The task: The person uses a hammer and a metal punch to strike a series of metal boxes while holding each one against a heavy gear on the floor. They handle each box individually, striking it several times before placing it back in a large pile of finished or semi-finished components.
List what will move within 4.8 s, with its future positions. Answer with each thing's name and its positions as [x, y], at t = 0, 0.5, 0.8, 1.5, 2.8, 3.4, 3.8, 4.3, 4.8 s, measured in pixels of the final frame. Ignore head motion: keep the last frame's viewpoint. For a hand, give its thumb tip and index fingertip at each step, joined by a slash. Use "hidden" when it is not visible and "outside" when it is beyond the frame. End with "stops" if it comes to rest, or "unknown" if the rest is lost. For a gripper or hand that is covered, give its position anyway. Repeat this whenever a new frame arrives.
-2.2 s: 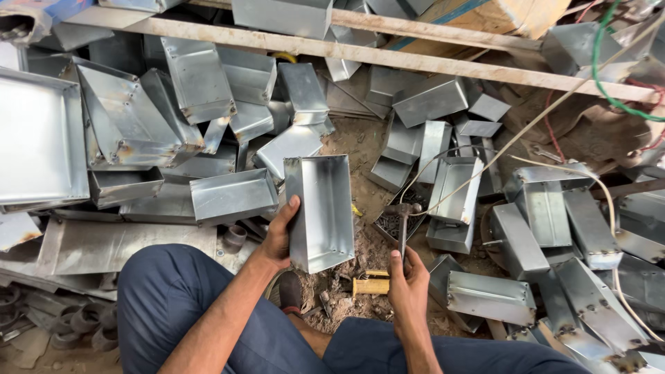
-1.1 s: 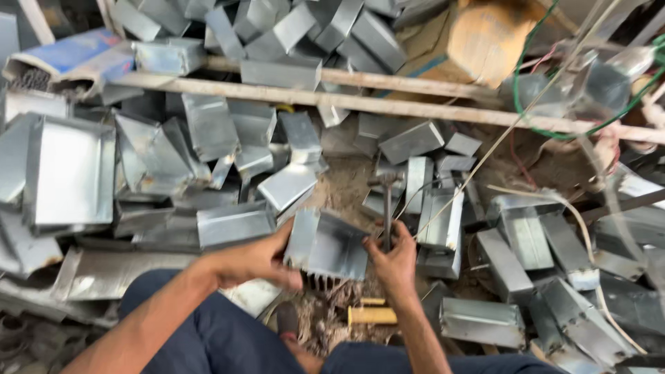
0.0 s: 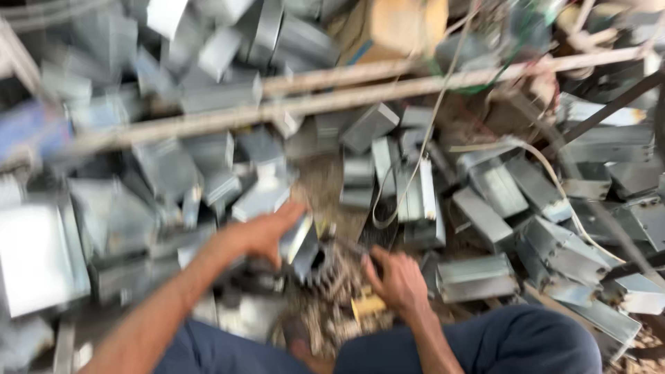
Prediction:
open rectangular sheet-metal box: [301, 244] [315, 241] [316, 239] [313, 242] [316, 240] [314, 236] [299, 225] [304, 246] [302, 225]
ball-peen hammer: [359, 252] [354, 242] [352, 240] [344, 255] [339, 263] [336, 266] [361, 240] [367, 220] [362, 221]
left hand: [280, 268]/[309, 203] [294, 265]/[320, 201] [299, 263]/[321, 203] [293, 265]/[319, 205] [291, 262]/[321, 202] [289, 259]/[316, 203] [282, 256]/[284, 196] [280, 243]/[275, 227] [286, 242]/[293, 214]
right hand: [362, 258]/[372, 264] [364, 254]/[375, 257] [361, 251]/[367, 256] [354, 268]/[368, 273] [347, 276]/[359, 281] [347, 282]/[359, 284] [366, 255]/[369, 271] [347, 243]/[362, 241] [346, 237]/[355, 243]

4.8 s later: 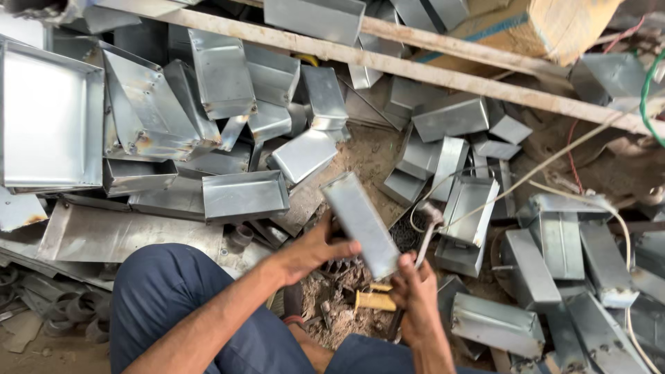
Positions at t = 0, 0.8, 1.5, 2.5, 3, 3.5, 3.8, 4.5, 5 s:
open rectangular sheet-metal box: [361, 224] [327, 191] [328, 197] [338, 198] [339, 197] [354, 191] [351, 201] [344, 215] [341, 212]
ball-peen hammer: [424, 247] [403, 252] [402, 245] [426, 265] [442, 265] [423, 260] [420, 260] [399, 258] [400, 263]
left hand: [350, 247]/[352, 207] [323, 188]/[343, 200] [334, 205]/[313, 200] [346, 201]/[336, 199] [346, 198]/[322, 194] [334, 203]/[342, 177] [315, 184]/[354, 192] [340, 201]/[326, 188] [340, 198]/[326, 183]
right hand: [402, 258]/[404, 264] [378, 256]/[389, 267] [400, 257]/[386, 264] [422, 287]/[417, 291] [434, 286]/[424, 291] [415, 280]/[404, 287] [414, 280]/[402, 288] [399, 279]/[395, 288] [396, 288]/[395, 287]

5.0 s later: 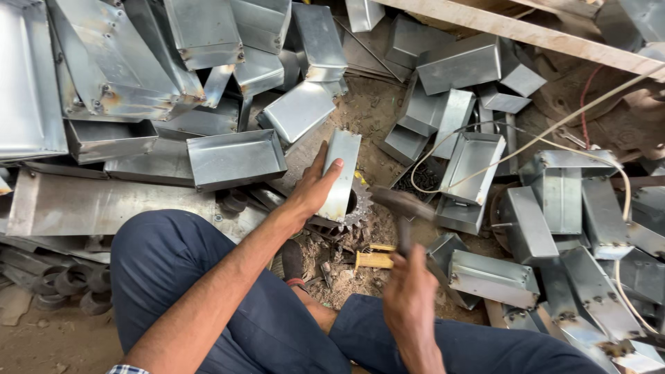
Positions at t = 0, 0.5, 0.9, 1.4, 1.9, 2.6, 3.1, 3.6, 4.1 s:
open rectangular sheet-metal box: [339, 177] [337, 179] [343, 176] [339, 177] [333, 175] [334, 171] [338, 179] [331, 189] [330, 191]
ball-peen hammer: [404, 232] [415, 198] [450, 184] [439, 200] [484, 209] [412, 221] [413, 218] [427, 214] [449, 218]
left hand: [339, 162]/[322, 145] [339, 163]/[324, 145] [340, 163]/[326, 145] [338, 161]/[324, 143] [333, 159]/[320, 141] [292, 137]/[361, 132] [330, 158]/[330, 147] [338, 170]/[328, 157] [335, 173]/[327, 161]
right hand: [401, 257]/[398, 256] [413, 229]/[407, 234] [437, 210]/[429, 223] [423, 220]/[414, 226] [469, 233]/[456, 244] [414, 242]/[415, 254] [416, 236]/[416, 250] [421, 238]/[415, 248] [438, 240]/[427, 248]

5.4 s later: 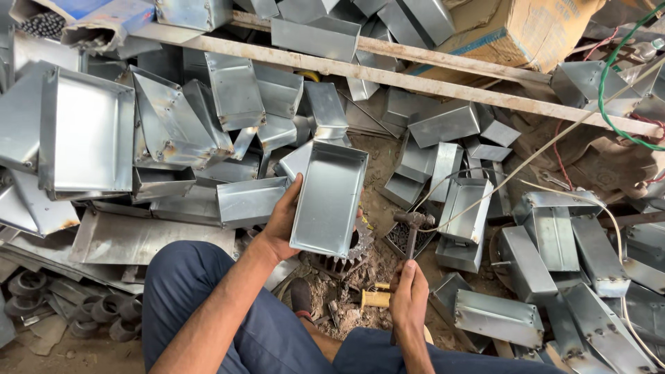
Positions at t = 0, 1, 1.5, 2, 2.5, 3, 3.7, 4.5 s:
open rectangular sheet-metal box: [329, 198] [342, 201] [347, 199] [352, 198] [340, 210] [342, 212] [324, 224] [342, 234]
ball-peen hammer: [410, 247] [415, 241] [423, 243] [422, 248] [389, 238] [451, 242] [420, 247] [388, 257]
left hand: [300, 175]/[347, 184] [307, 173]/[359, 174] [311, 183]/[363, 187] [327, 195]/[353, 204] [337, 209]/[330, 185] [335, 203]/[331, 186] [326, 197]/[315, 186] [313, 270]/[358, 195]
right hand: [412, 261]/[396, 276] [415, 259]/[397, 274] [414, 252]/[407, 269] [402, 255]/[405, 273] [391, 257]/[389, 272] [432, 263]/[420, 270] [423, 263]/[416, 279] [393, 275]/[397, 283]

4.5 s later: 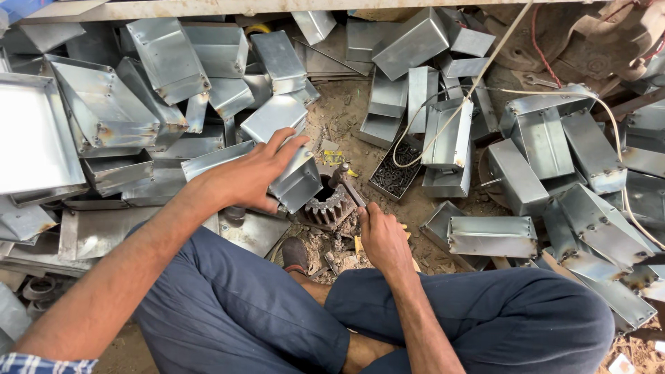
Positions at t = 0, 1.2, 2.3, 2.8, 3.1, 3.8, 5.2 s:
open rectangular sheet-metal box: [295, 179] [313, 167] [324, 194] [335, 156] [334, 153] [337, 154] [333, 148]
ball-peen hammer: [353, 193] [345, 190] [407, 187] [400, 152] [359, 143] [336, 148] [409, 191]
left hand: [275, 221]/[302, 135] [294, 187]/[322, 134] [299, 223]/[273, 146] [344, 188]/[305, 137] [345, 188]/[307, 142] [345, 190]/[312, 143] [349, 184]/[305, 136]
right hand: [361, 209]/[368, 217] [353, 213]/[362, 218] [365, 198]/[389, 198] [393, 170]/[395, 174] [375, 191]/[364, 144] [359, 190]/[349, 141] [414, 190]/[418, 176]

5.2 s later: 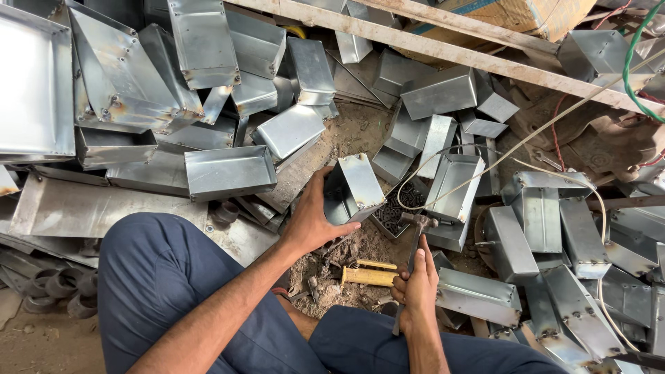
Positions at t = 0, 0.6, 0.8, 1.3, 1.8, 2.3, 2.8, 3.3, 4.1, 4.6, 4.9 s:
open rectangular sheet-metal box: [352, 190] [353, 191] [353, 192] [353, 198] [346, 218] [339, 232] [330, 235] [333, 225] [324, 218] [337, 210] [335, 207]
ball-peen hammer: [415, 251] [408, 252] [408, 252] [411, 247] [423, 247] [433, 271] [437, 277] [412, 246] [408, 234] [412, 213] [363, 205]
left hand: [359, 231]/[326, 168] [358, 230]/[328, 169] [357, 231]/[328, 168] [357, 228]/[338, 174] [352, 225]/[329, 197] [344, 226]/[329, 213] [333, 225]/[331, 223] [342, 217]/[334, 200] [336, 222]/[317, 199] [330, 234]/[317, 196] [329, 234]/[318, 194]
right hand: [421, 253]/[425, 237] [413, 255]/[418, 237] [409, 255]/[418, 237] [411, 254]/[419, 238] [417, 252]/[427, 242] [427, 275]/[428, 274] [430, 280]/[432, 279] [402, 254]/[403, 249] [401, 248]/[413, 233] [406, 255]/[417, 214] [375, 235]/[381, 191]

